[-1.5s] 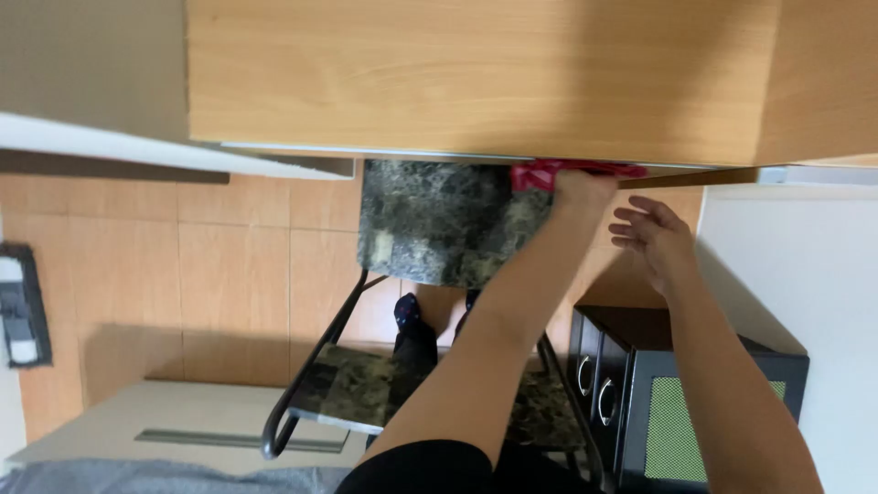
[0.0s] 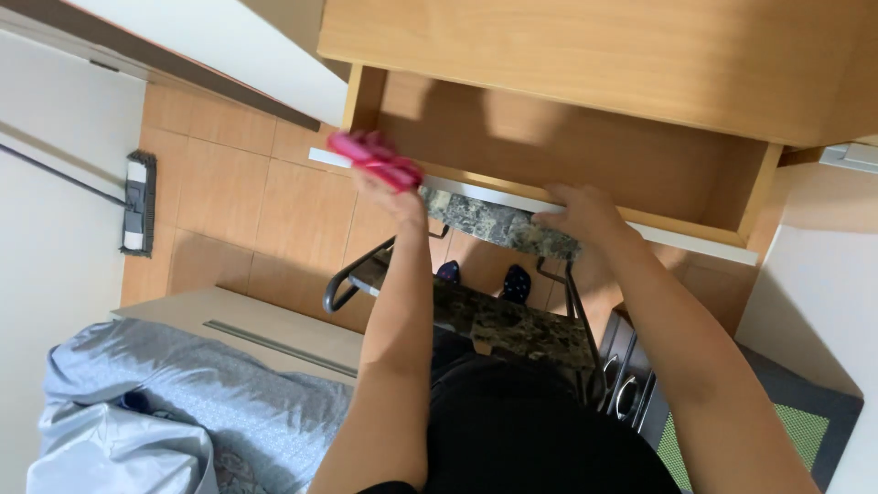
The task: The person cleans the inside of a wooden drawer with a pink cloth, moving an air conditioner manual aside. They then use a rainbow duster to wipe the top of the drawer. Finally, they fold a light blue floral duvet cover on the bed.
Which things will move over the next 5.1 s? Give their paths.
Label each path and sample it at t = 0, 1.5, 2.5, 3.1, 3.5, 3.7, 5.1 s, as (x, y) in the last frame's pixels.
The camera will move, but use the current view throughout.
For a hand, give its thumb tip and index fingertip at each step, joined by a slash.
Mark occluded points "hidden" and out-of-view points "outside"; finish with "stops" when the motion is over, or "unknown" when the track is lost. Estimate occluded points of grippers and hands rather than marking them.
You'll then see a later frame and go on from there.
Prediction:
pink striped cloth: (376, 159) (444, 140) (476, 141) (458, 151) (514, 189) (460, 162) (464, 214)
wooden drawer: (549, 158) (534, 217) stops
white air conditioner manual: hidden (559, 134) (580, 157) (590, 167) (595, 182) (625, 199) (617, 221)
left hand: (365, 158)/(375, 145) (469, 146)/(447, 124) (488, 160)/(483, 153) (474, 164)/(477, 138) (521, 218)/(534, 188) (484, 193)/(486, 158) (490, 223)/(466, 187)
right hand: (536, 219)/(546, 186) (530, 177)/(536, 139) (556, 181)/(594, 157) (564, 185)/(607, 159) (568, 221)/(591, 190) (580, 241)/(615, 207) (543, 265)/(585, 227)

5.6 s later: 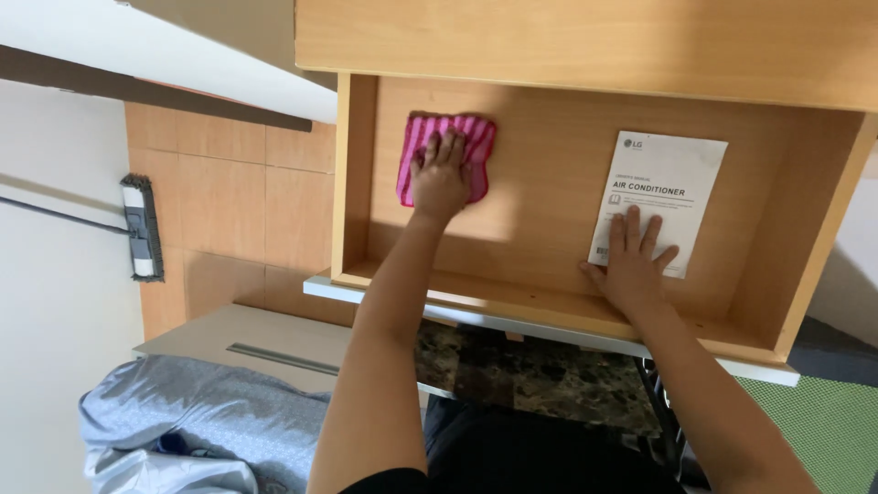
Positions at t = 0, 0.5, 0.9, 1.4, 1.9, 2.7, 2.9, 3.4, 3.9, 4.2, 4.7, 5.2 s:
pink striped cloth: (447, 159) (436, 143) (436, 179) (463, 119) (429, 243) (522, 260) (628, 279) (538, 215) (584, 187) (574, 145) (720, 192) (556, 311)
white air conditioner manual: (657, 203) (657, 203) (657, 203) (657, 203) (657, 203) (651, 224) (569, 163) (431, 226) (454, 208) stops
left hand: (463, 162)/(455, 130) (455, 155)/(448, 119) (446, 195)/(451, 169) (336, 240)/(328, 193) (348, 241)/(344, 195) (633, 259)/(636, 228) (568, 218)/(561, 176) (482, 249)/(468, 216) (513, 260)/(488, 216) (509, 254)/(485, 213) (511, 251)/(488, 211) (506, 253)/(504, 211)
right hand: (579, 266)/(619, 218) (506, 237)/(515, 193) (444, 180)/(447, 148) (427, 132)/(447, 90) (438, 284)/(416, 254) (525, 296)/(514, 256) (634, 326)/(612, 307) (515, 266)/(520, 211) (539, 232)/(566, 179) (547, 157)/(565, 119) (678, 219)/(720, 184) (542, 315)/(560, 299)

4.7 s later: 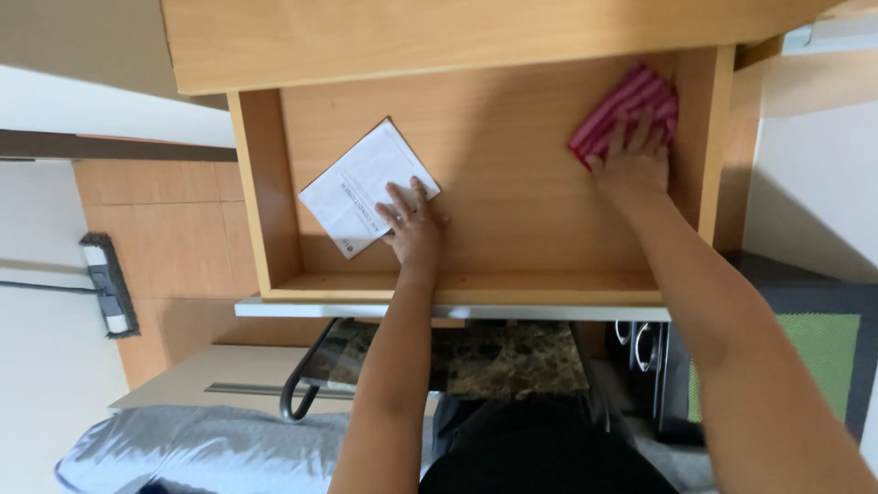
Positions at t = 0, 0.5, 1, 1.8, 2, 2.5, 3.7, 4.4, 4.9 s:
pink striped cloth: (626, 119) (496, 268) (575, 257) (680, 194) (689, 180) (694, 245) (473, 98) (373, 218) (442, 223)
white air conditioner manual: (369, 188) (369, 188) (369, 188) (369, 188) (369, 188) (369, 188) (473, 210) (562, 191) (568, 180)
left hand: (446, 219)/(414, 182) (438, 220)/(427, 178) (436, 212)/(434, 170) (708, 347)/(665, 311) (674, 295)/(633, 278) (631, 254)/(607, 275) (544, 231)/(502, 238) (587, 219)/(522, 231) (603, 222)/(544, 251)
right hand: (592, 153)/(625, 112) (481, 273)/(501, 257) (563, 264)/(564, 253) (688, 235)/(692, 223) (697, 231)/(701, 210) (702, 245)/(682, 245) (458, 124)/(425, 112) (385, 238)/(364, 249) (470, 248)/(437, 254)

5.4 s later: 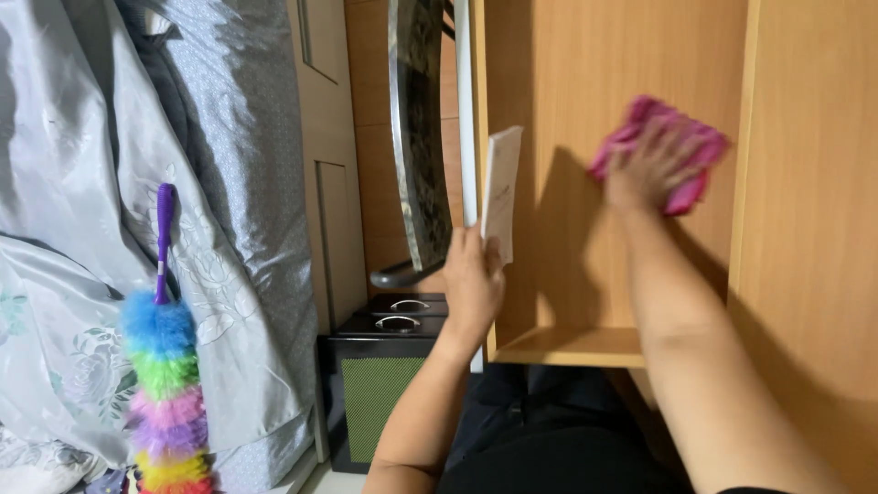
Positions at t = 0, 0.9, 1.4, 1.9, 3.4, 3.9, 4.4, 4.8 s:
pink striped cloth: (658, 154) (639, 234) (554, 265) (537, 300) outside (475, 136) (508, 328) (534, 346)
white air conditioner manual: (501, 195) (496, 278) (490, 276) (450, 271) (426, 61) (400, 162) (454, 265) (503, 286)
left hand: (493, 241)/(484, 219) (470, 292)/(461, 269) (465, 289)/(455, 268) (421, 296)/(405, 270) (420, 123)/(398, 94) (394, 230)/(369, 205) (431, 323)/(419, 302) (482, 346)/(469, 321)
right hand: (613, 142)/(661, 110) (596, 243)/(626, 193) (517, 298)/(508, 274) (533, 279)/(524, 271) outside (439, 175)/(459, 127) (465, 316)/(477, 282) (543, 373)/(510, 347)

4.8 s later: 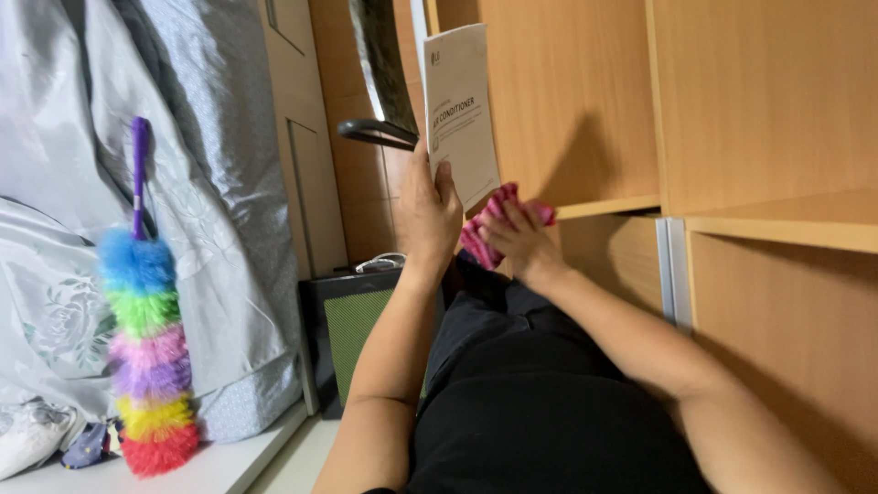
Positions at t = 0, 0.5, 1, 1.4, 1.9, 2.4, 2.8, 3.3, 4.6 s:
pink striped cloth: (502, 222) (565, 195) (576, 191) (594, 166) (649, 152) (549, 150) (510, 139) (592, 161) (461, 45)
white air conditioner manual: (460, 118) (479, 181) (472, 182) (481, 179) (750, 76) (765, 104) stops
left hand: (444, 164)/(429, 134) (466, 204)/(436, 177) (456, 209)/(436, 184) (465, 214)/(429, 186) (635, 113)/(646, 87) (559, 136)/(553, 120) (506, 145)/(508, 103) (585, 181)/(613, 166) (494, 54)/(482, 19)
right hand: (514, 250)/(480, 224) (567, 225)/(547, 192) (584, 215)/(563, 187) (609, 188)/(622, 157) (679, 185)/(722, 153) (571, 163)/(582, 124) (574, 148)/(586, 123) (578, 161)/(585, 151) (587, 135)/(586, 121)

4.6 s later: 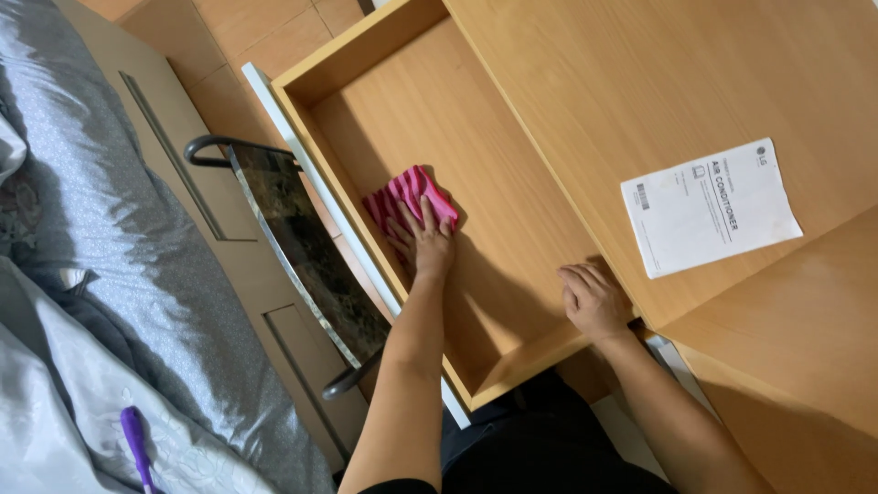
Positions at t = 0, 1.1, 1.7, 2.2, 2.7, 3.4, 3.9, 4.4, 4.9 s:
pink striped cloth: (410, 204) (547, 387) outside (804, 402) (770, 415) stops
wooden drawer: (446, 199) (446, 199) (446, 199) (446, 199) (446, 199) (446, 199) (446, 199) (446, 199) (486, 207)
left hand: (449, 221)/(425, 197) (537, 371)/(541, 370) (644, 413)/(632, 382) (702, 442)/(701, 414) (510, 404)/(502, 383) (421, 379)/(412, 361) (409, 380)/(403, 365) (369, 359)/(363, 347) (422, 324)/(418, 300)
right hand: (569, 282)/(562, 270) (611, 407)/(603, 397) (784, 485)/(795, 446) (729, 442)/(746, 384) (553, 472)/(531, 421) (467, 421)/(446, 393) (460, 405)/(435, 382) (434, 384)/(416, 353) (443, 374)/(442, 312)

